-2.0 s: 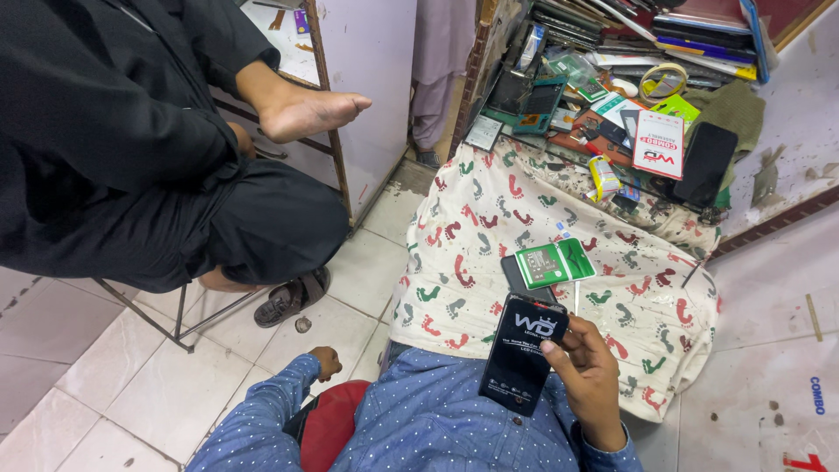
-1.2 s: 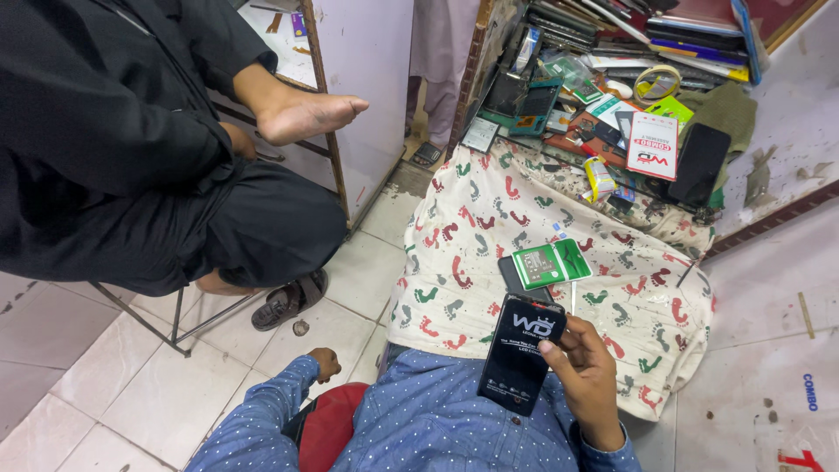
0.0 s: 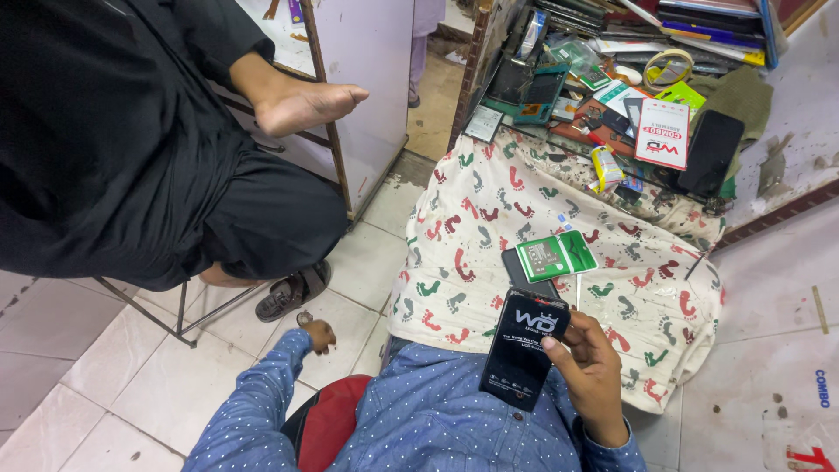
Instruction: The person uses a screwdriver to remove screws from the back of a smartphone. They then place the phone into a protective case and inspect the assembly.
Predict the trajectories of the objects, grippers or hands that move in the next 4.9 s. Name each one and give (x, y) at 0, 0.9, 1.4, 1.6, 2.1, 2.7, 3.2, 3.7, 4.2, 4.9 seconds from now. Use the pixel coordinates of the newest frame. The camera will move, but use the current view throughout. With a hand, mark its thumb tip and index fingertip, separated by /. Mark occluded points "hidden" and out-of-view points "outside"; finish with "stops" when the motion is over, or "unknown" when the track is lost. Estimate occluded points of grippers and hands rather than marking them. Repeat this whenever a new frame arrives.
smartphone with WD screen film: (524, 350) (512, 354) (488, 340) (484, 342) (484, 343) (483, 341) (485, 341) (490, 331) stops
left hand: (346, 335)/(341, 340) (494, 364)/(514, 319) (471, 320)/(485, 302) (472, 321)/(483, 304) (473, 328)/(485, 308) (479, 326)/(487, 305) (483, 323)/(491, 302) (489, 320)/(495, 302) (493, 329)/(499, 302) (483, 319)/(500, 309)
right hand: (549, 342)/(557, 312) (511, 390)/(515, 352) (527, 364)/(532, 315) (515, 352)/(528, 319) (514, 347)/(526, 320) (516, 344)/(523, 322) (515, 341)/(518, 320) (522, 330)/(525, 309) (522, 330)/(525, 308) (526, 335)/(528, 309)

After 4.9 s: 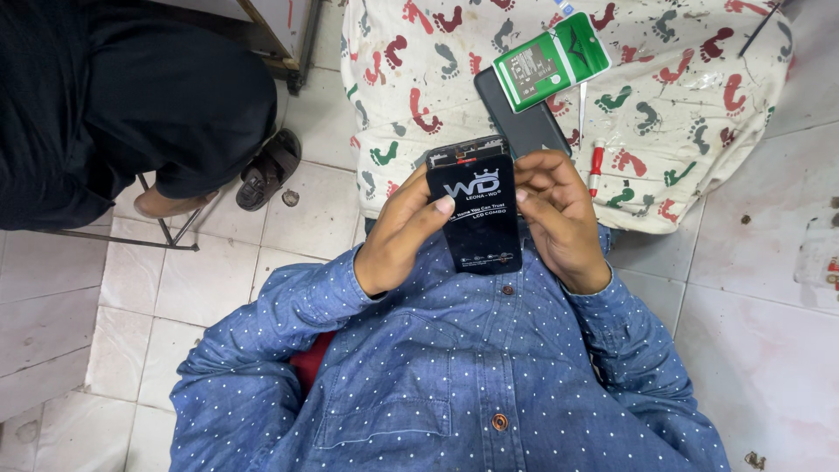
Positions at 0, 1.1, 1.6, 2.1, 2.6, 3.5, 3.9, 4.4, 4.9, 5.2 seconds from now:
smartphone with WD screen film: (475, 207) (505, 210) (499, 212) (497, 213) (497, 213) (457, 182) (467, 186) (472, 205) (468, 203) (474, 207)
left hand: (445, 202)/(473, 177) (447, 182)/(490, 144) (437, 184)/(492, 150) (438, 192)/(488, 145) (436, 202)/(486, 148) (430, 160)/(405, 93) (443, 165)/(423, 96) (456, 192)/(465, 171) (400, 164)/(415, 147) (399, 177)/(416, 154)
right hand: (522, 196)/(522, 161) (552, 202)/(560, 168) (547, 201)/(556, 168) (547, 201)/(557, 168) (546, 200)/(558, 168) (483, 233)/(494, 160) (494, 229)/(505, 164) (506, 240)/(525, 201) (520, 260)/(541, 230) (525, 253)/(546, 225)

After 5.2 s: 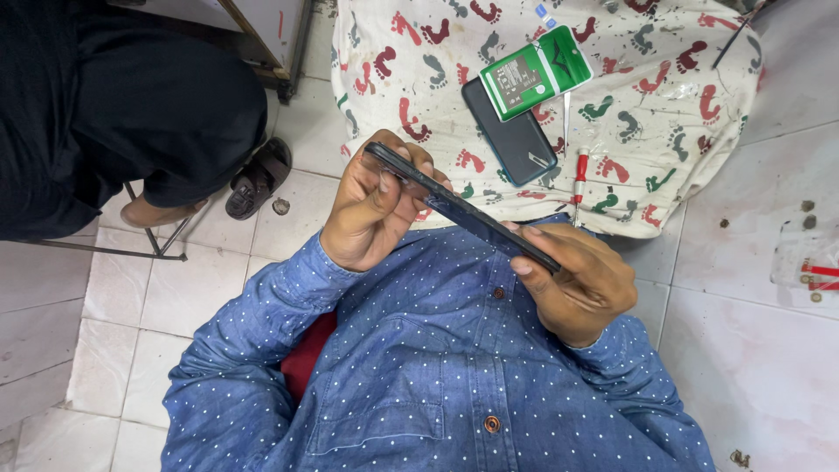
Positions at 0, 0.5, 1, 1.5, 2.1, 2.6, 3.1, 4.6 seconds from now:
smartphone with WD screen film: (463, 210) (452, 200) (393, 165) (380, 164) (388, 165) (389, 164) (384, 163) (443, 145)
teal and black phone back cover: (509, 131) (509, 131) (509, 131) (509, 131) (509, 131) (509, 131) (465, 137) (518, 109)
small clear plastic strip: (537, 160) (537, 160) (537, 160) hidden hidden (573, 111) (570, 116) hidden
left hand: (387, 182)/(403, 158) (393, 169)/(421, 136) (314, 128)/(413, 112) (304, 129)/(399, 112) (317, 126)/(414, 120) (318, 124)/(410, 114) (313, 125)/(411, 113) (377, 106)/(462, 91)
right hand: (515, 255)/(535, 227) (496, 255)/(514, 231) (476, 240)/(474, 208) (530, 164)/(536, 154) (527, 161)/(537, 156) (572, 126)/(578, 111) (485, 188)/(515, 129) (604, 162)/(550, 108)

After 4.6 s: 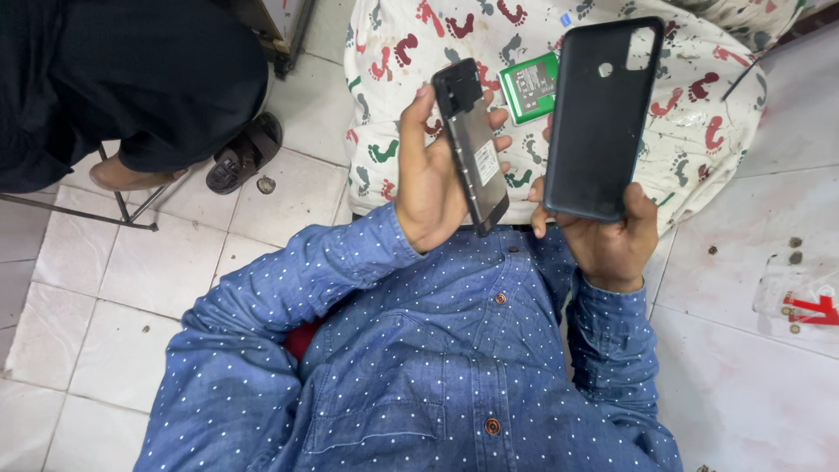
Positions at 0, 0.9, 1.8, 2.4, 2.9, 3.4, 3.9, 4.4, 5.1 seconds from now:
smartphone with WD screen film: (471, 146) (518, 146) (512, 151) (492, 170) (512, 166) (534, 177) (527, 220) (526, 227) (545, 229)
teal and black phone back cover: (602, 119) (520, 144) (512, 148) (496, 170) (518, 164) (542, 175) (534, 219) (532, 223) (549, 225)
left hand: (414, 96)/(495, 95) (529, 127)/(554, 103) (540, 168)/(563, 107) (529, 165)/(491, 89) (539, 178)/(495, 118) (547, 201)/(524, 113) (514, 222)/(514, 213) (520, 247)/(533, 204) (533, 235)/(557, 204)
right hand: (631, 184)/(579, 124) (496, 219)/(518, 163) (563, 211)/(551, 194) (561, 216)/(539, 181) (536, 213)/(557, 193) (562, 220)/(584, 205) (555, 240)/(572, 225) (556, 245)/(576, 235) (557, 242)/(602, 228)

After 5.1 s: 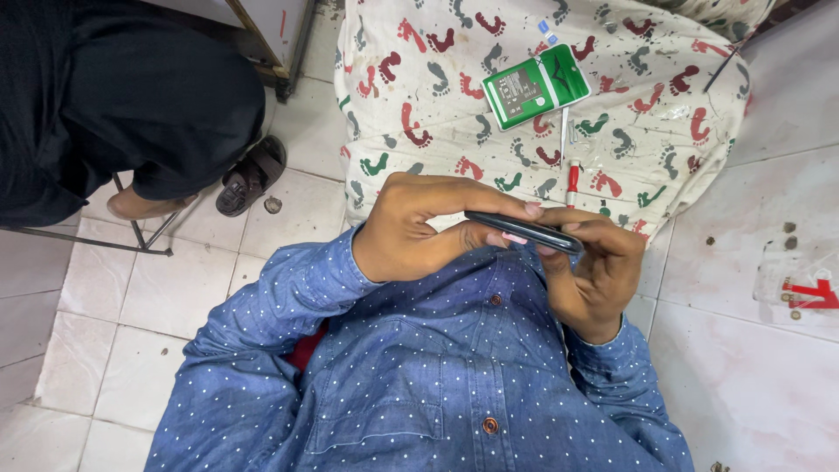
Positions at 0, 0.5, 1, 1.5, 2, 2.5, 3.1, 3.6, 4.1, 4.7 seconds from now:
smartphone with WD screen film: (522, 233) (537, 275) (551, 259) (527, 235) (514, 242) (537, 258) (547, 230) (501, 236) (502, 239) (489, 242)
teal and black phone back cover: (523, 229) (541, 274) (553, 256) (529, 233) (515, 241) (538, 257) (549, 222) (501, 235) (503, 237) (491, 239)
left hand: (505, 242)/(525, 209) (507, 255)/(544, 255) (511, 243)/(535, 221) (496, 237)/(507, 202) (485, 248)/(494, 221) (502, 252)/(522, 230) (494, 241)/(495, 204) (484, 246)/(478, 217) (485, 254)/(508, 200) (493, 230)/(506, 201)
right hand: (540, 245)/(581, 227) (535, 254)/(571, 254) (537, 259)/(604, 249) (547, 244)/(579, 240) (525, 249)/(538, 228) (512, 256)/(551, 236) (578, 248)/(636, 237) (516, 244)/(525, 228) (519, 247)/(541, 239) (538, 233)/(467, 206)

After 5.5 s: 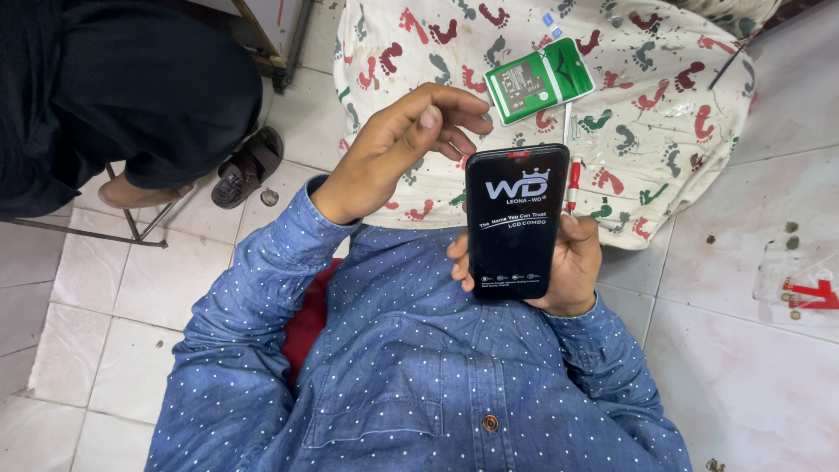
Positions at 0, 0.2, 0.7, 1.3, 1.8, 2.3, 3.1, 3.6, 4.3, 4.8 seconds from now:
smartphone with WD screen film: (515, 223) (535, 231) (568, 227) (598, 215) (592, 218) (558, 221) (489, 186) (494, 205) (485, 234) (515, 276)
teal and black phone back cover: (531, 230) (540, 230) (562, 227) (595, 211) (595, 222) (556, 216) (510, 186) (509, 197) (488, 230) (515, 276)
left hand: (431, 116)/(480, 107) (430, 120)/(481, 113) (487, 194)/(514, 171) (522, 242)/(538, 202) (527, 257)/(545, 213) (527, 239)/(537, 187) (451, 143)/(476, 118) (458, 176)/(471, 154) (478, 248)/(495, 225) (466, 280)/(486, 274)
right hand: (572, 209)/(473, 205) (584, 211)/(488, 220) (606, 207)/(539, 214) (624, 229)/(589, 198) (607, 222)/(566, 210) (567, 246)/(562, 205) (517, 270)/(550, 235) (537, 270)/(562, 247) (513, 274)/(546, 255) (539, 310)/(559, 297)

